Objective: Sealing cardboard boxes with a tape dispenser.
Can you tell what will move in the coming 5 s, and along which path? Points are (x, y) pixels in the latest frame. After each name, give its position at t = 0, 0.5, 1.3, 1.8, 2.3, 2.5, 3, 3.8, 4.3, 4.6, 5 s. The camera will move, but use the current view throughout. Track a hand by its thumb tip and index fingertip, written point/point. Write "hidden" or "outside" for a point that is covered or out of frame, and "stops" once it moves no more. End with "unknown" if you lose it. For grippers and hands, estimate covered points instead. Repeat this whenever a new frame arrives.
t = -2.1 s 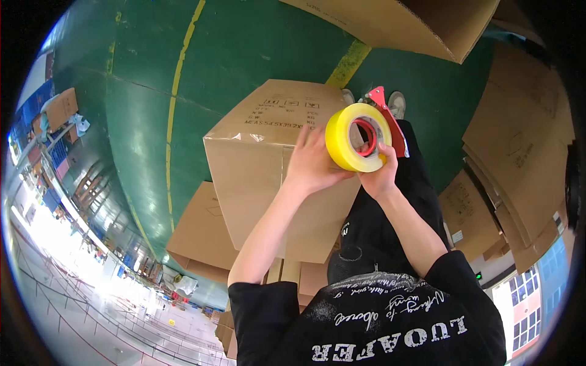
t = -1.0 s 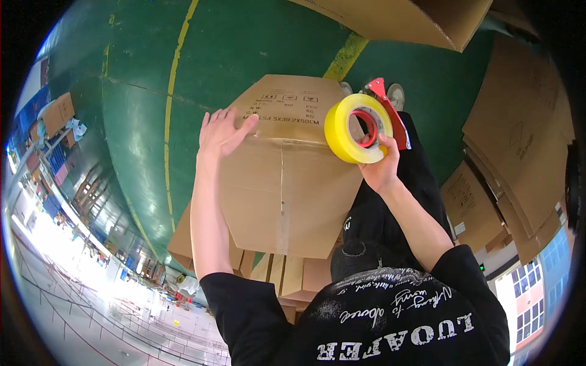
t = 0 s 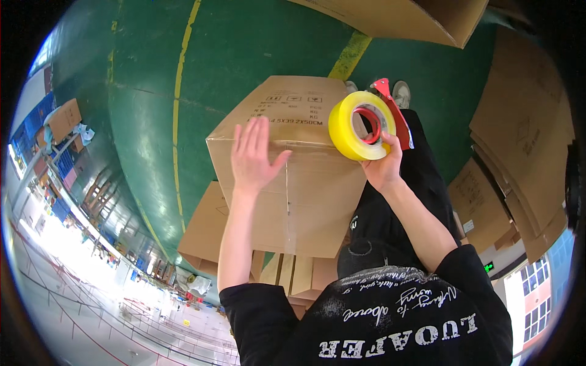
red tape dispenser with yellow tape roll: (369, 124) (372, 123) (372, 122) (369, 122) (400, 116) (435, 118) (447, 215) (412, 248) (338, 264) (354, 211) (336, 136)
left hand: (292, 153)/(274, 121) (297, 131)/(268, 120) (356, 170)/(351, 143) (264, 138)/(243, 122) (375, 176)/(374, 152) (390, 181)/(397, 166) (415, 223)/(414, 187) (400, 258)/(399, 243) (328, 278)/(325, 261) (310, 270)/(289, 255) (263, 179)/(234, 168)
right hand: (385, 130)/(372, 126) (387, 132)/(373, 125) (388, 131)/(370, 124) (383, 131)/(373, 128) (417, 127)/(399, 116) (453, 136)/(438, 115) (446, 243)/(454, 225) (445, 261)/(452, 229) (349, 267)/(340, 253) (365, 219)/(362, 207) (348, 146)/(351, 121)

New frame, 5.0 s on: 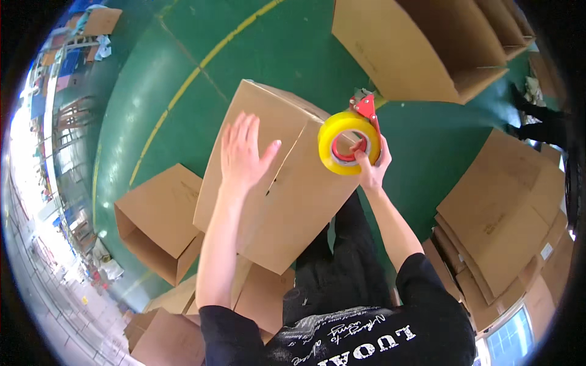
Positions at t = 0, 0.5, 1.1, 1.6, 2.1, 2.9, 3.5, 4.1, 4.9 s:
red tape dispenser with yellow tape roll: (352, 139) (339, 152) (351, 119) (261, 224) (230, 258) (237, 257) (251, 267) (249, 262) (267, 257)
left hand: (274, 143)/(254, 119) (256, 104)/(243, 88) (227, 165)/(202, 165) (207, 208)/(209, 200) (207, 244)/(217, 243) (221, 233)/(225, 236) (196, 200)/(199, 202) (200, 195)/(202, 197) (222, 194)/(226, 192)
right hand: (358, 151)/(368, 132) (346, 164)/(362, 141) (360, 131)/(372, 108) (269, 235)/(267, 213) (249, 266)/(236, 253) (248, 272)/(240, 255) (271, 280)/(268, 267) (271, 278)/(267, 265) (278, 272)/(274, 260)

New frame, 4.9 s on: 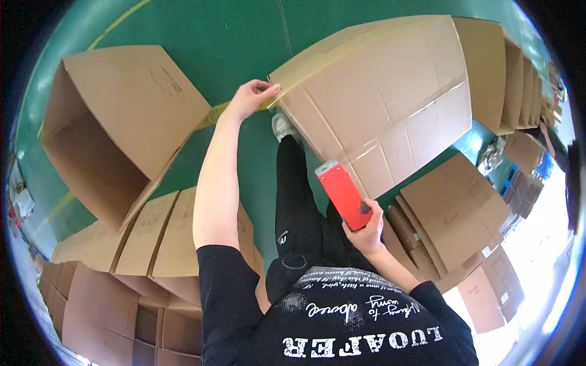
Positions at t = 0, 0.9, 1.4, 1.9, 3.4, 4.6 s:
red tape dispenser with yellow tape roll: (343, 195) (338, 195) (330, 195) (361, 231) (349, 223) (350, 222)
left hand: (279, 89)/(269, 91) (283, 90)/(276, 90) (274, 87)/(263, 88) (260, 68)/(243, 66) (262, 67)/(250, 58) unknown
right hand: (345, 217)/(366, 199) (339, 216)/(360, 199) (339, 215)/(357, 199) (356, 242)/(374, 233) (349, 240)/(366, 229) (347, 237)/(363, 230)

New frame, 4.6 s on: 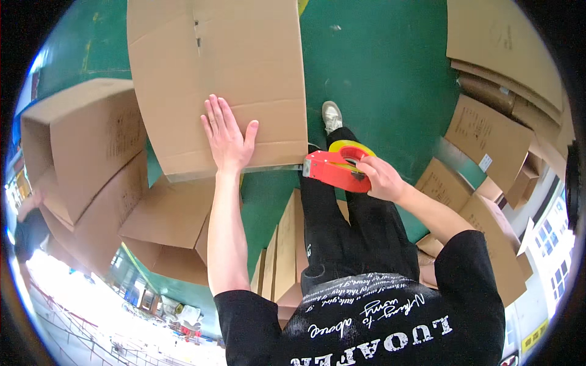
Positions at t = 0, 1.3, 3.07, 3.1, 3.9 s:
red tape dispenser with yellow tape roll: (341, 167) (354, 159) (394, 163) (394, 164) (320, 131)
assembled brown cardboard box: hidden (220, 85) (223, 88) (221, 90) (239, 104)
right hand: (364, 180)/(359, 165) (374, 171)/(369, 155) (397, 167)/(404, 154) (398, 167)/(404, 154) (334, 138)/(310, 131)

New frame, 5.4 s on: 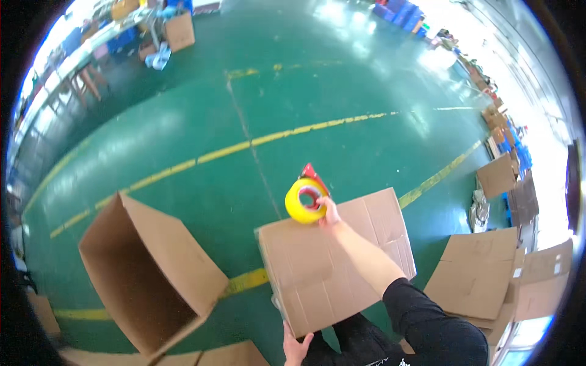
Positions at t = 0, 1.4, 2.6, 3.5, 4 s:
red tape dispenser with yellow tape roll: (308, 197) (296, 206) (316, 200) (328, 191) (399, 224)
assembled brown cardboard box: (334, 261) (324, 265) (350, 260) (342, 246) (320, 241)
left hand: (313, 335)/(285, 322) (252, 233)/(249, 242) (284, 233)/(256, 226) (309, 310)/(288, 306) (297, 302)/(271, 309)
right hand: (319, 199)/(312, 195) (306, 208)/(301, 205) (325, 201)/(321, 194) (340, 189)/(334, 183) (405, 224)/(397, 221)

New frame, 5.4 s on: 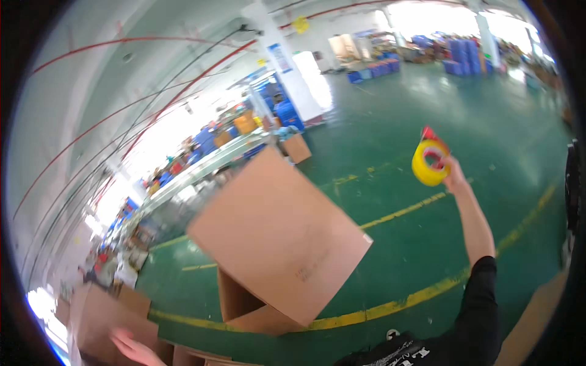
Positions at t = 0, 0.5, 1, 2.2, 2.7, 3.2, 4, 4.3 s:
red tape dispenser with yellow tape roll: (431, 159) outside (448, 305) outside outside hidden hidden hidden
assembled brown cardboard box: (279, 236) (320, 260) stops
flattened brown cardboard box: (536, 320) (536, 320) (536, 320) (536, 320) (536, 320) hidden (542, 302) (540, 289)
left hand: (125, 331)/(122, 329) (251, 348)/(247, 349) (299, 302)/(299, 302) (411, 300)/(406, 301) unknown
right hand: (444, 163)/(438, 158) (449, 347)/(445, 350) (448, 309)/(447, 312) outside unknown

